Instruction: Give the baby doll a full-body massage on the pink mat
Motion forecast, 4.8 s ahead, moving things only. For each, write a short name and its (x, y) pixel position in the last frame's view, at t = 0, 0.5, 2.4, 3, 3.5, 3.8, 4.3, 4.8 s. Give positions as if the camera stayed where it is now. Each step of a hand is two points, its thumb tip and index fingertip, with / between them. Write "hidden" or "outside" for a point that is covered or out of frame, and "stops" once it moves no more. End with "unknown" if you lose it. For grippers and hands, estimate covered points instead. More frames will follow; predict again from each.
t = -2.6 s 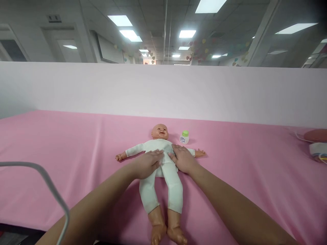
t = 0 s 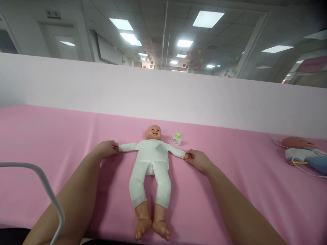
left hand: (117, 152)/(117, 150) (122, 143)/(118, 141) stops
right hand: (188, 161)/(187, 158) (189, 148)/(189, 149) unknown

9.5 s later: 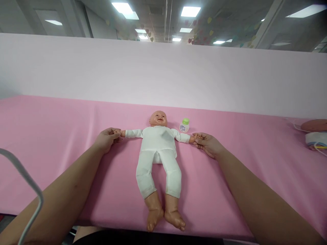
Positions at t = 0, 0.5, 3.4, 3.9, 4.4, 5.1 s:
left hand: (123, 134)/(121, 132) (121, 131)/(121, 132) (128, 126)/(128, 129) (151, 138)/(154, 133) (145, 131)/(146, 127) (126, 126)/(127, 128)

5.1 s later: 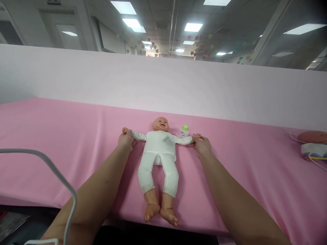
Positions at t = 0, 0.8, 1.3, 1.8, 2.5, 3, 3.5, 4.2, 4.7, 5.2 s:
left hand: (132, 130)/(132, 131) (152, 139)/(154, 133) (130, 131)/(131, 132) (136, 128)/(136, 128) (152, 144)/(159, 141) (137, 130)/(136, 129) (133, 130)/(133, 129) (151, 145)/(159, 139) (138, 129)/(139, 131) (138, 129)/(138, 130)
right hand: (193, 135)/(196, 135) (173, 143)/(170, 138) (191, 137)/(194, 138) (192, 133)/(201, 129) (172, 150)/(168, 151) (191, 133)/(196, 131) unknown

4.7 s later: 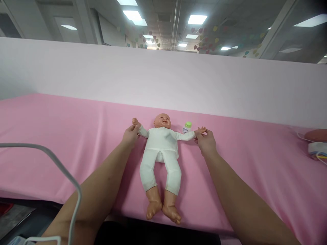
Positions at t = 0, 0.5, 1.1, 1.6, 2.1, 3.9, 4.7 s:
left hand: (139, 126)/(140, 127) (139, 125)/(139, 127) (155, 141)/(160, 136) (137, 127)/(137, 127) (135, 127)/(136, 127) (139, 126)/(137, 127) (152, 140)/(158, 139)

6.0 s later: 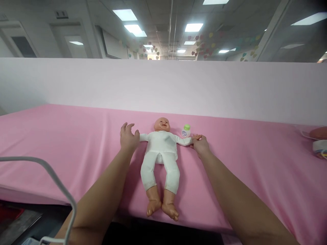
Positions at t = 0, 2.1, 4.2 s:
left hand: (138, 131)/(135, 125) (129, 180)/(126, 171) (143, 211)/(142, 195)

